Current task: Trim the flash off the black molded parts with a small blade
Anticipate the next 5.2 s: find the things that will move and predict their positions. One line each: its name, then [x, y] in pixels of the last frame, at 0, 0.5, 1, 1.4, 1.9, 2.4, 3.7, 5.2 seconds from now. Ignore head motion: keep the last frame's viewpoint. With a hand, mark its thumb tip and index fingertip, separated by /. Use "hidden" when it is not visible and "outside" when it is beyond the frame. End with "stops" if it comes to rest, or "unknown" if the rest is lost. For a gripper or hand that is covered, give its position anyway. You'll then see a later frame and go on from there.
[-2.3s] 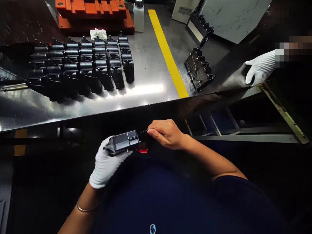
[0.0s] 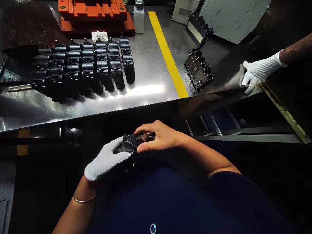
black molded plastic part: [128, 148] [116, 136] [120, 136] [120, 136] [119, 139] [122, 140] [119, 143] [130, 134]
small slim trimming blade: [148, 136] [139, 135] [148, 138] [148, 139] [141, 132] [144, 131] [151, 144] [163, 122]
left hand: [132, 151]/[132, 140] [115, 134]/[120, 131] [114, 136]/[120, 127] [113, 137]/[118, 127] [114, 139]/[116, 127] [120, 141]/[123, 129] [123, 151]/[124, 133] [130, 150]/[129, 144]
right hand: [136, 151]/[137, 139] [131, 134]/[132, 130] [135, 141]/[137, 145] [136, 142]/[139, 147] [143, 131]/[136, 135] [138, 133]/[137, 133] [141, 171]/[150, 155] [149, 130]/[148, 117]

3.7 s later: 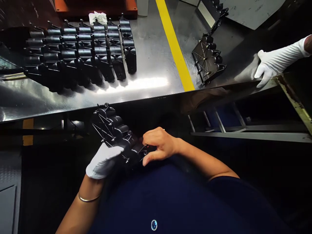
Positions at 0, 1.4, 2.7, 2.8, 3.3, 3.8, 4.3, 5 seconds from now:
black molded plastic part: [119, 136] [131, 128] [120, 138] [120, 137] [124, 138] [126, 141] [120, 135] [123, 135]
small slim trimming blade: [153, 138] [166, 116] [154, 133] [154, 131] [154, 123] [157, 119] [141, 121] [142, 125]
left hand: [123, 146]/[124, 127] [131, 144]/[130, 138] [124, 147]/[127, 132] [125, 143]/[125, 129] [123, 140]/[125, 129] [125, 141]/[126, 133] [112, 133]/[116, 123] [117, 136]/[115, 127]
right hand: [142, 166]/[151, 150] [151, 124]/[150, 110] [136, 159]/[150, 143] [136, 153]/[150, 141] [139, 130]/[143, 132] [142, 133]/[151, 134] [137, 121]/[139, 129] [141, 123]/[138, 127]

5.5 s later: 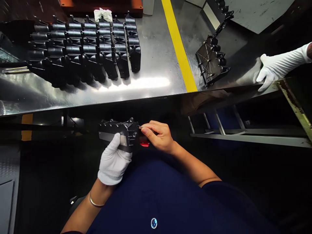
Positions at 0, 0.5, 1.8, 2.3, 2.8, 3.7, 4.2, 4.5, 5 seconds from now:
black molded plastic part: [120, 135] [115, 134] [120, 135] [119, 135] [115, 134] [116, 133] [103, 135] [92, 136] [92, 138]
small slim trimming blade: [145, 129] [143, 129] [156, 128] [156, 128] [146, 127] [144, 125] [144, 135] [144, 134] [143, 131]
left hand: [117, 138]/[115, 128] [120, 138]/[121, 121] [117, 138]/[120, 124] [117, 139]/[120, 123] [116, 140]/[117, 125] [116, 139]/[117, 125] unknown
right hand: [143, 130]/[139, 132] [140, 129]/[138, 134] [144, 131]/[140, 133] [144, 132]/[139, 133] [140, 125]/[136, 126] [139, 124]/[135, 126] [138, 135]/[137, 141] [138, 135]/[138, 141] [137, 131]/[138, 138]

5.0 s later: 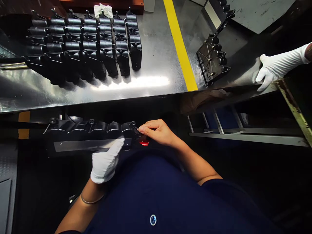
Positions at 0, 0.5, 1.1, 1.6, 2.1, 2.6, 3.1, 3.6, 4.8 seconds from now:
black molded plastic part: [93, 136] [105, 134] [108, 132] [123, 134] [123, 134] [122, 135] [127, 133] [134, 130] [133, 154]
small slim trimming blade: [144, 129] [153, 127] [160, 132] [164, 128] [164, 129] [162, 127] [163, 131] [152, 131] [151, 137]
left hand: [124, 139]/[119, 131] [126, 135]/[120, 132] [129, 138]/[127, 133] [131, 135]/[133, 131] stops
right hand: [138, 129]/[139, 136] [143, 126]/[139, 127] [141, 138]/[147, 143] [145, 141]/[152, 139] [146, 142]/[157, 143] [144, 143]/[154, 140] [148, 146]/[154, 141] [137, 141]/[134, 122] [146, 141]/[136, 137]

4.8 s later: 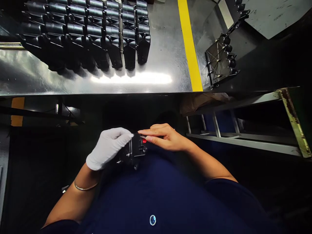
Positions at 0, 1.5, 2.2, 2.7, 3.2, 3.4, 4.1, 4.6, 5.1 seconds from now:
black molded plastic part: [133, 151] [135, 148] [135, 146] [138, 148] [133, 139] [134, 139] [131, 141] [131, 141] [131, 138]
small slim trimming blade: [152, 135] [156, 135] [159, 134] [159, 135] [159, 127] [159, 129] [161, 125] [160, 127] [160, 130]
left hand: [133, 134]/[132, 139] [132, 134]/[130, 140] [133, 132]/[130, 137] [135, 132]/[133, 137] [128, 122]/[128, 132] [129, 123]/[128, 133] [128, 117]/[129, 130] [127, 118]/[129, 131] [124, 118]/[125, 131]
right hand: [147, 139]/[137, 134] [146, 139]/[151, 147] [148, 137]/[151, 144] [145, 159]/[157, 147] [138, 143]/[149, 135] [141, 140]/[152, 138] [145, 124]/[147, 127] [144, 127]/[145, 131] [146, 131]/[147, 137]

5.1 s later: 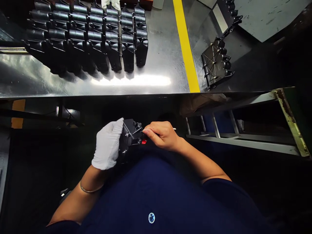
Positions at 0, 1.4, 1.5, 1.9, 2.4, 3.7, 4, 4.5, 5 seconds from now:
black molded plastic part: [130, 138] [129, 117] [143, 103] [155, 38] [156, 33] stops
small slim trimming blade: [158, 129] [155, 130] [163, 114] hidden hidden [176, 89] [176, 90] [177, 100] [178, 98]
black molded plastic part: [217, 62] [217, 62] [217, 62] [217, 62] [218, 67] [141, 110] stops
left hand: [123, 119]/[124, 131] [107, 101]/[118, 100] [113, 102]/[119, 100] [122, 113]/[121, 112] [146, 112]/[142, 111] [137, 116]/[141, 119] [138, 116]/[140, 120] [138, 116]/[140, 120] [137, 117]/[140, 117]
right hand: [145, 131]/[145, 136] [137, 134]/[139, 112] [147, 113]/[151, 95] [152, 36]/[157, 30] [224, 74]/[227, 70] [155, 83]/[159, 88] [156, 85]/[160, 90] [156, 96]/[160, 101] [157, 96]/[160, 102]

